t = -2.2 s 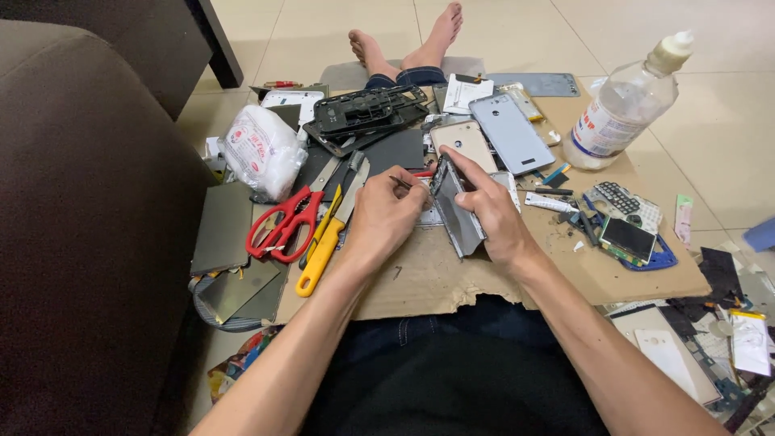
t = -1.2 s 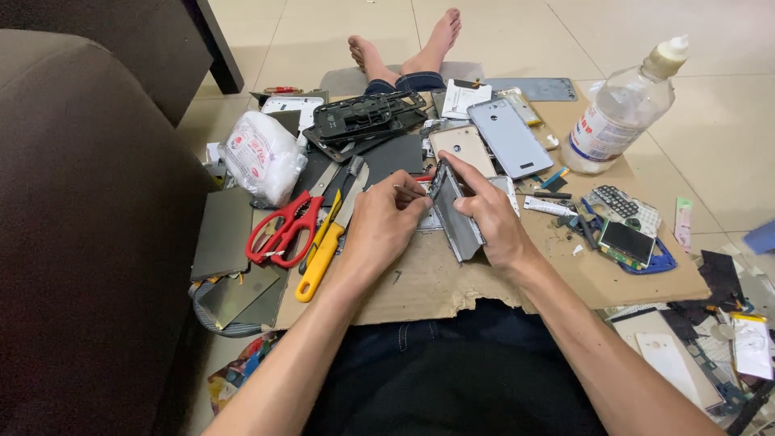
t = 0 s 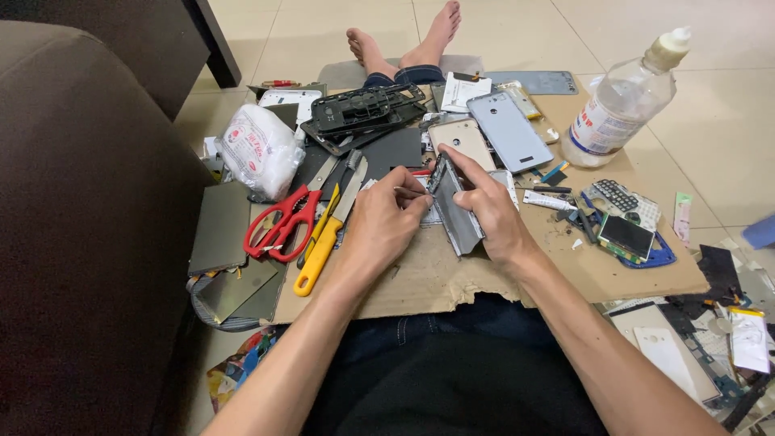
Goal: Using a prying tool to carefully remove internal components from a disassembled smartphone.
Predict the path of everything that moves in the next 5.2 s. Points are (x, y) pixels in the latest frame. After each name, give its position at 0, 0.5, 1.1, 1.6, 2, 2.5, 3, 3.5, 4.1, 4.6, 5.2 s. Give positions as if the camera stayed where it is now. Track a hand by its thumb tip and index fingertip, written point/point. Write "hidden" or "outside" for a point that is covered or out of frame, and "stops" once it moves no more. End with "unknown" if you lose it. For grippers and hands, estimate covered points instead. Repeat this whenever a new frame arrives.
thin metal prying tool: (412, 193) (412, 206) (409, 190) (411, 182) (412, 180) (411, 183) (408, 184) (407, 188) (410, 191) (410, 193) (420, 209)
left hand: (425, 202)/(425, 195) (429, 217)/(427, 211) (423, 205)/(424, 191) (425, 202)/(425, 192) (423, 192)/(426, 192) (423, 192)/(428, 194) (422, 191)/(427, 193) (421, 195)/(426, 201) (425, 197)/(432, 202) (424, 201)/(429, 205) (435, 216)/(436, 221)

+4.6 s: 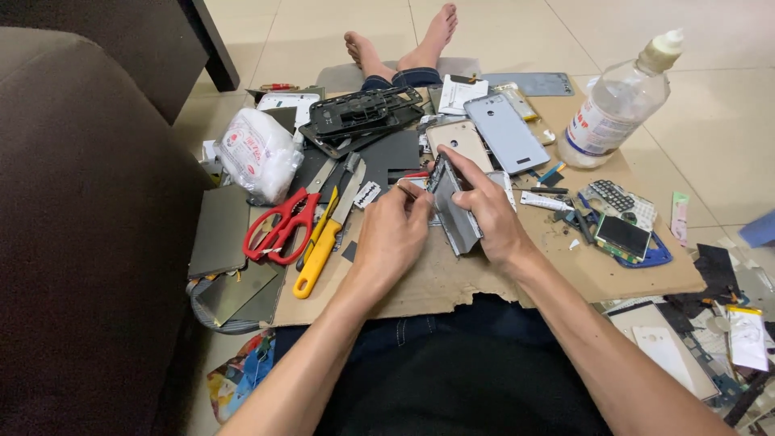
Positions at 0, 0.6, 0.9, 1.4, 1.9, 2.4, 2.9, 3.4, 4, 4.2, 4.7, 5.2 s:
thin metal prying tool: (409, 193) (420, 209) (408, 174) (418, 168) stops
left hand: (423, 201)/(428, 205) (435, 216)/(436, 220) (422, 184)/(424, 192) (428, 175)/(425, 182) (433, 178)/(432, 187) stops

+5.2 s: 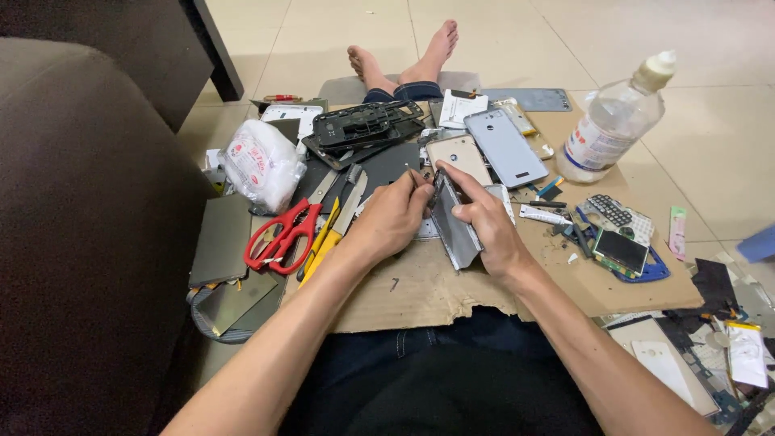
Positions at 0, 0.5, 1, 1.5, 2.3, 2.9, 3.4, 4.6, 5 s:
thin metal prying tool: (413, 179) (413, 177) (417, 181) (415, 180) (417, 181) (416, 184) (418, 217) (420, 253) (424, 265)
left hand: (428, 191)/(428, 202) (426, 189)/(428, 201) (430, 198)/(432, 212) (428, 194)/(429, 207) (430, 198)/(430, 209) (430, 200)/(430, 210) (429, 223)/(433, 223) (430, 255)/(442, 242) (436, 265)/(445, 255)

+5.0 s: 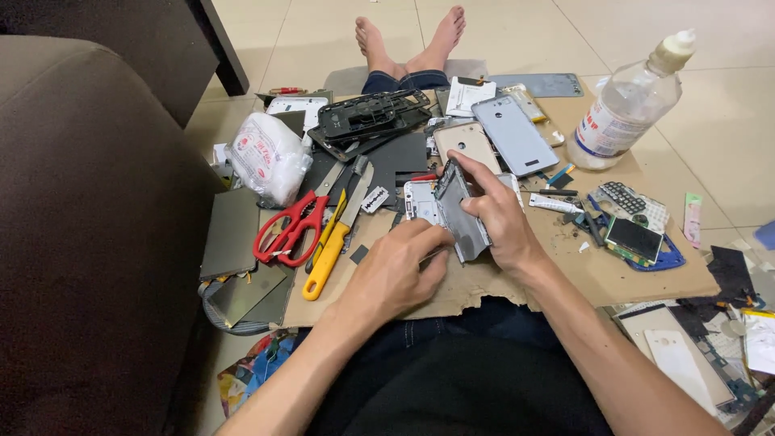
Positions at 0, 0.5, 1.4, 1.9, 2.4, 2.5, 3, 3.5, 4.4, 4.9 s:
thin metal prying tool: (430, 254) (430, 250) (430, 264) (432, 268) (428, 260) (427, 256) (423, 232) (400, 198) (382, 210) (375, 205)
left hand: (442, 254)/(451, 244) (449, 251)/(451, 242) (452, 256)/(451, 251) (455, 259)/(452, 255) (451, 255)/(451, 249) (449, 251)/(451, 246) (440, 236)/(444, 228) (418, 208)/(423, 201) (410, 210)/(405, 204) (401, 207)/(402, 206)
right hand: (464, 204)/(446, 151) (462, 205)/(446, 151) (454, 211)/(439, 154) (451, 214)/(436, 154) (454, 212)/(437, 156) (453, 213)/(436, 157) (453, 210)/(437, 155) (454, 207)/(439, 151) stops

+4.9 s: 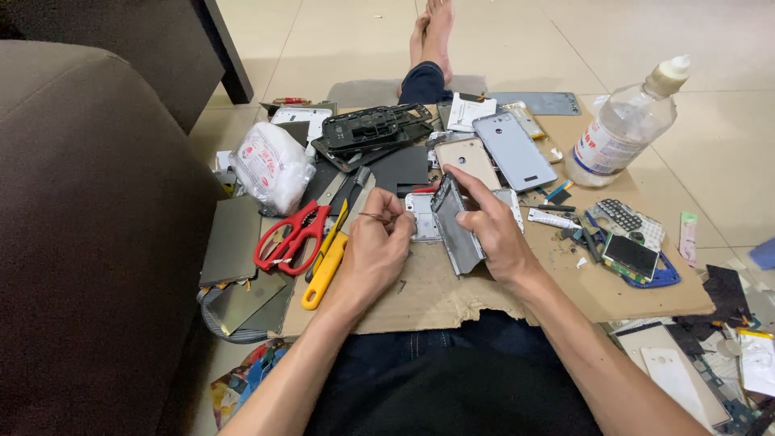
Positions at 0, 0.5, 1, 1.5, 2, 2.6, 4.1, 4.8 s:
thin metal prying tool: (377, 217) (391, 222) (383, 218) (399, 207) (414, 195) (412, 197) (428, 212) (415, 197)
left hand: (402, 220)/(404, 218) (410, 223)/(411, 216) (401, 208)/(404, 204) (414, 183)/(426, 201) (425, 197)/(422, 201) (426, 206)/(425, 207) (436, 220)/(437, 221) (430, 208)/(428, 213)

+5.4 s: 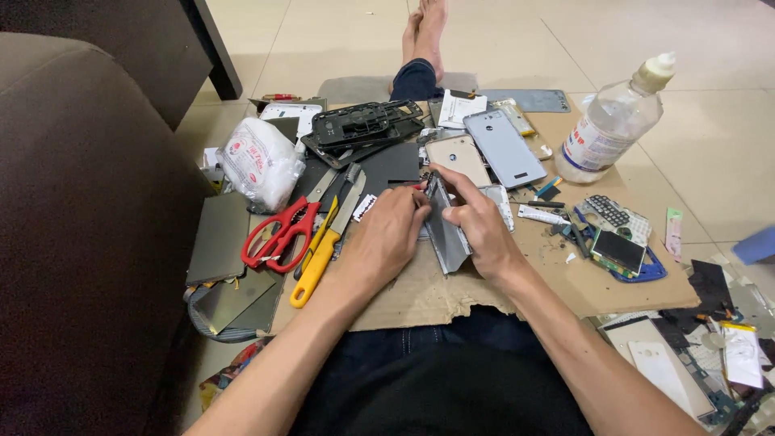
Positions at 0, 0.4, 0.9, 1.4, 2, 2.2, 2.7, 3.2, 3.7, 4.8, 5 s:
thin metal prying tool: (417, 201) (423, 217) (405, 199) (414, 203) (408, 198) (415, 205) stops
left hand: (426, 208)/(423, 206) (427, 225)/(425, 219) (418, 208)/(417, 206) (426, 211)/(426, 212) (421, 210)/(421, 212) (426, 218)/(425, 219) (429, 221)/(429, 222) (428, 219)/(429, 220) (426, 213)/(425, 216) (429, 219)/(429, 227) (428, 217)/(428, 226)

